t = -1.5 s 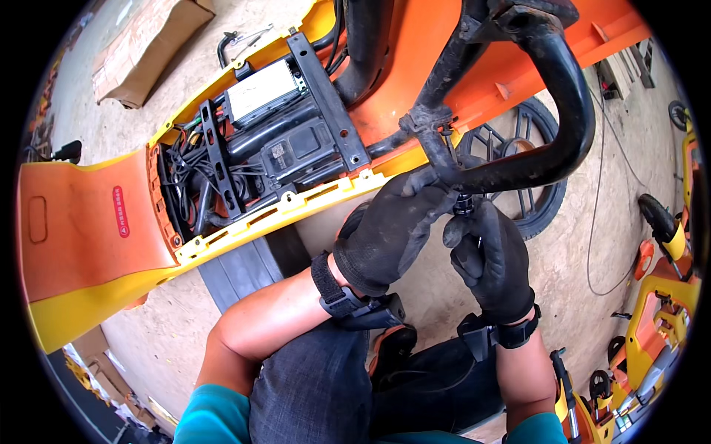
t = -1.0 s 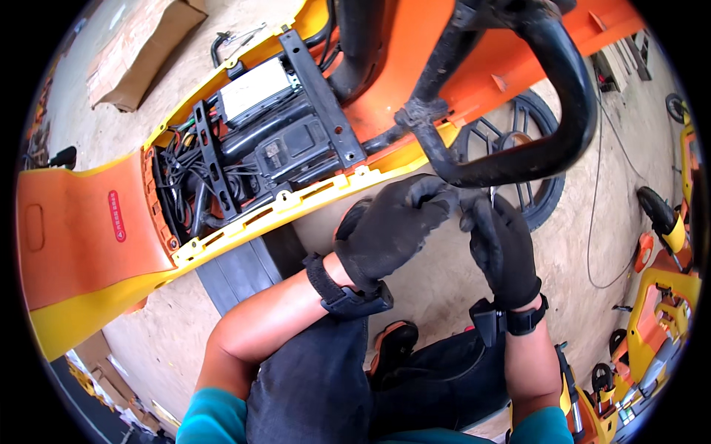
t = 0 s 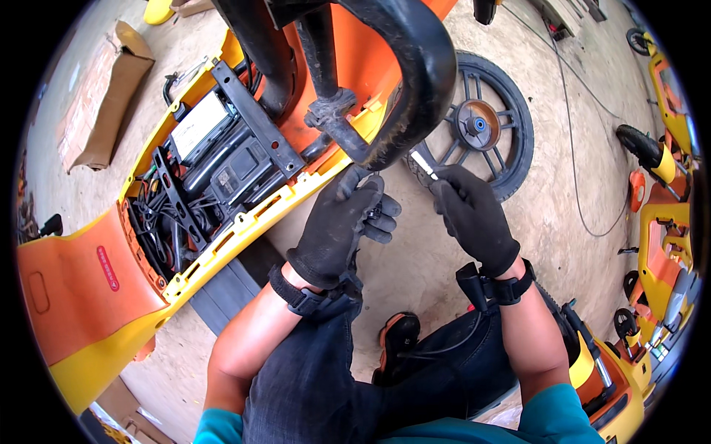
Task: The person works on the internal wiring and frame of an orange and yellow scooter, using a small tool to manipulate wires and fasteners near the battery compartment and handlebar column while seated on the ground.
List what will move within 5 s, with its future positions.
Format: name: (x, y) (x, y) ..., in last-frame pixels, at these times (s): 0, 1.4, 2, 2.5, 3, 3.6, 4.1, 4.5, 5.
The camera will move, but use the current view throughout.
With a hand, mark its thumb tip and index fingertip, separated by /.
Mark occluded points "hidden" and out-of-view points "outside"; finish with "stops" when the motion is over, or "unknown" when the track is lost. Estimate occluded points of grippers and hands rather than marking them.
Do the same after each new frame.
long silver driver with bit: (433, 175) (440, 184) (454, 168) (456, 176) (363, 244) (320, 223) (347, 240) (355, 261) (263, 193)
short black socket bit driver: (372, 179) (271, 159) (295, 148) (294, 147) (280, 156) (267, 164) (282, 157) (283, 153) (274, 151)
left hand: (376, 181)/(380, 165) (286, 164)/(281, 143) (296, 163)/(283, 133) (293, 159)/(290, 134) (266, 135)/(294, 132) (261, 164)/(287, 144) (273, 138)/(303, 125) (216, 114)/(293, 107) (180, 116)/(272, 91)
right hand: (439, 189)/(434, 191) (444, 190)/(435, 197) (454, 181)/(443, 183) (460, 188)/(442, 192) (371, 259)/(355, 252) (326, 238)/(312, 229) (363, 265)/(343, 239) (385, 323)/(350, 278) (275, 198)/(292, 177)

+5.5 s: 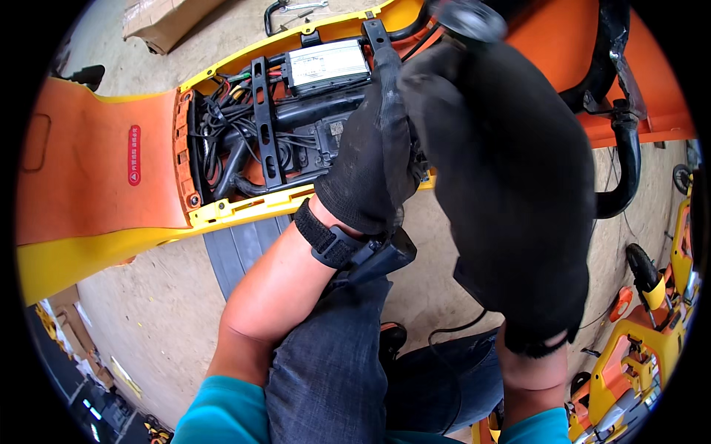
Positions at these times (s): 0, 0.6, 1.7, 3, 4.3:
long silver driver with bit: (453, 42) (409, 25) outside hidden hidden
left hand: (442, 135)/(434, 68) (420, 129)/(414, 80) (361, 155)/(357, 127) unknown
right hand: (433, 92)/(428, 47) (399, 72)/(399, 56) (371, 30)/outside outside outside

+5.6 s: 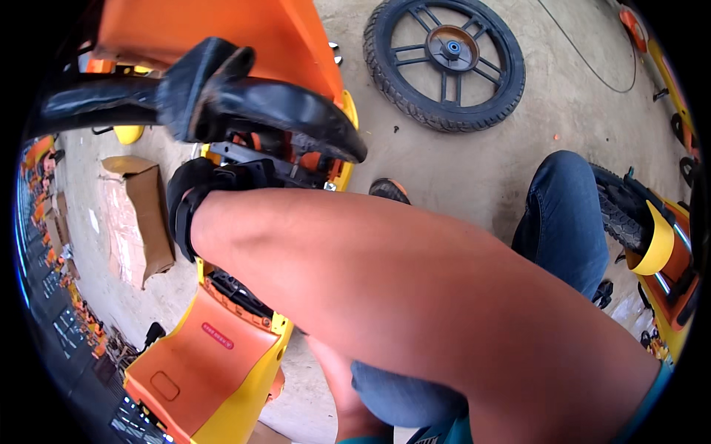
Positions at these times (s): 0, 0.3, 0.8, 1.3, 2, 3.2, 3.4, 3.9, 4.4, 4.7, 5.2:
long silver driver with bit: hidden hidden (351, 249) (413, 193) (412, 180) (414, 183) (414, 182) (406, 190) (378, 203) (368, 202) (368, 194)
short black socket bit driver: hidden hidden hidden (302, 206) (299, 184) (306, 172) (307, 168) (301, 177) (299, 169) (296, 178) (290, 191)
right hand: (155, 224)/(155, 217) (164, 269)/(159, 260) (390, 252)/(375, 237) (431, 203)/(421, 209) (422, 192)/(416, 194) (424, 194)/(418, 198) (425, 193)/(419, 198) (412, 200)/(405, 203) (389, 213)/(378, 213) (380, 210)/(366, 210) (377, 208)/(365, 201)

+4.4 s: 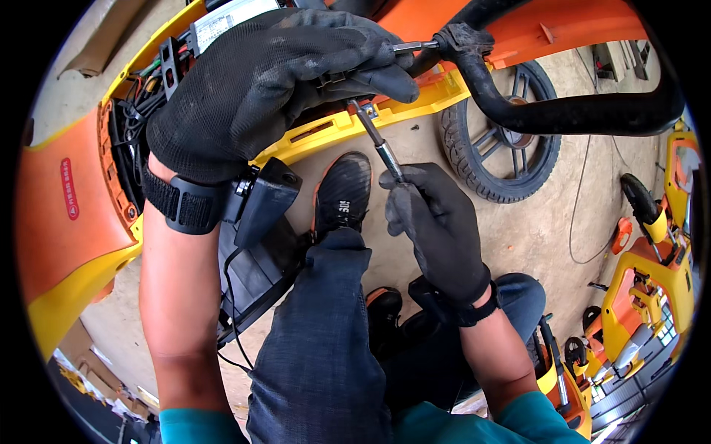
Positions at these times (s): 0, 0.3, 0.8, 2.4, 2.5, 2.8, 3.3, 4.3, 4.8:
long silver driver with bit: (397, 174) (384, 163) (392, 156) (375, 157) (377, 159) (379, 167) (381, 184) (391, 168) hidden
short black socket bit driver: (380, 54) (373, 57) (367, 58) (370, 68) (373, 67) (370, 67) (409, 55) (430, 50) hidden
left hand: (313, 91)/(366, 46) (342, 97)/(407, 55) (366, 40)/(388, 62) (384, 42)/(410, 58) (386, 43)/(412, 57) (379, 50)/(410, 59) (408, 48)/(416, 69) (409, 64)/(405, 61) (413, 57)/(408, 60)
right hand: (400, 194)/(384, 183) (390, 183)/(371, 169) (389, 177)/(377, 159) (379, 162)/(359, 171) (380, 163)/(359, 172) (384, 178)/(370, 167) (392, 203)/(388, 152) (376, 171)/(369, 150) (395, 175)/(377, 154)

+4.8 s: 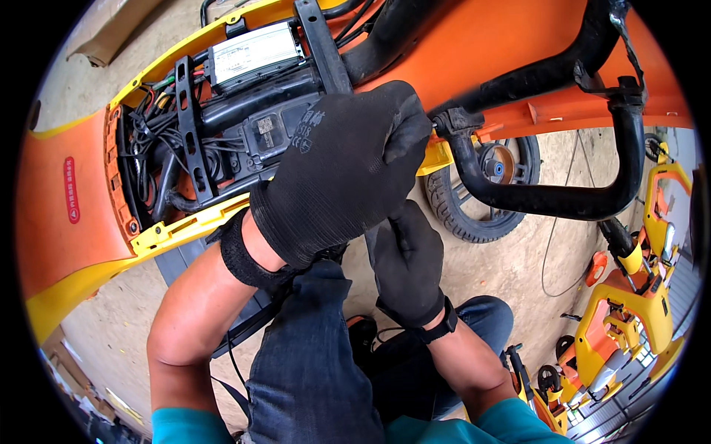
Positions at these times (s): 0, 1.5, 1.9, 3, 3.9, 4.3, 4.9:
long silver driver with bit: hidden hidden hidden hidden (434, 246) (449, 209) (449, 187)
short black socket bit driver: hidden hidden hidden hidden (384, 106) (384, 128) (393, 125)
left hand: (413, 132)/(409, 132) (408, 136)/(404, 136) (409, 140)/(414, 131) (414, 127)/(418, 125) (385, 127)/(387, 117) (387, 151)/(392, 115) (385, 150)/(390, 103)
right hand: (383, 224)/(370, 204) (372, 238)/(363, 221) (374, 225)/(364, 200) (384, 223)/(374, 209) (429, 260)/(417, 236) (439, 224)/(427, 203) (447, 198)/(429, 184)

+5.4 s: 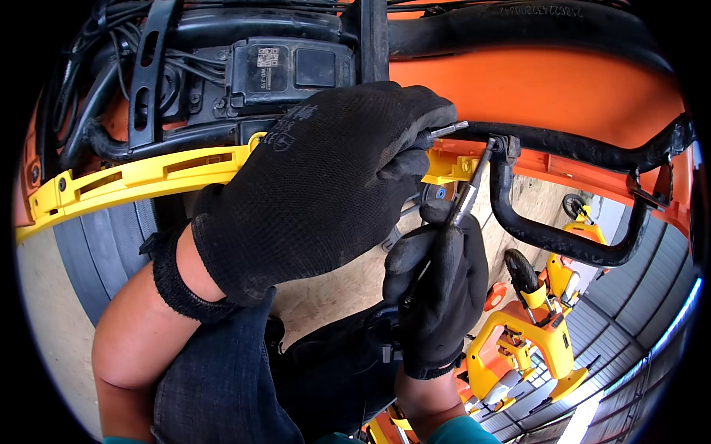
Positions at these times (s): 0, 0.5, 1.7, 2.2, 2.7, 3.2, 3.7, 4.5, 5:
long silver driver with bit: (454, 222) (432, 236) hidden hidden (587, 281) (586, 248) (597, 240) (579, 266) (582, 276)
short black socket bit driver: (431, 134) (431, 141) (420, 138) (420, 140) (339, 133) (247, 122) hidden hidden hidden
black U-shaped tube bracket: (607, 256) (607, 256) (607, 258) (610, 259) (591, 256) (625, 265) (631, 272) (630, 267) (636, 275)
left hand: (413, 158)/(437, 113) (420, 164)/(448, 117) (416, 156)/(435, 121) (412, 154)/(434, 120) (351, 142)/(360, 109) (251, 131)/(242, 113) (280, 175)/(267, 93) (271, 168)/(261, 105) (273, 170)/(260, 104)
right hand: (458, 231)/(428, 208) (429, 245)/(404, 225) (561, 252)/(552, 222) (563, 248)/(543, 219) (573, 267)/(567, 235) (585, 258)/(560, 210) (589, 267)/(547, 215) (580, 281)/(544, 218) (588, 278)/(553, 210)

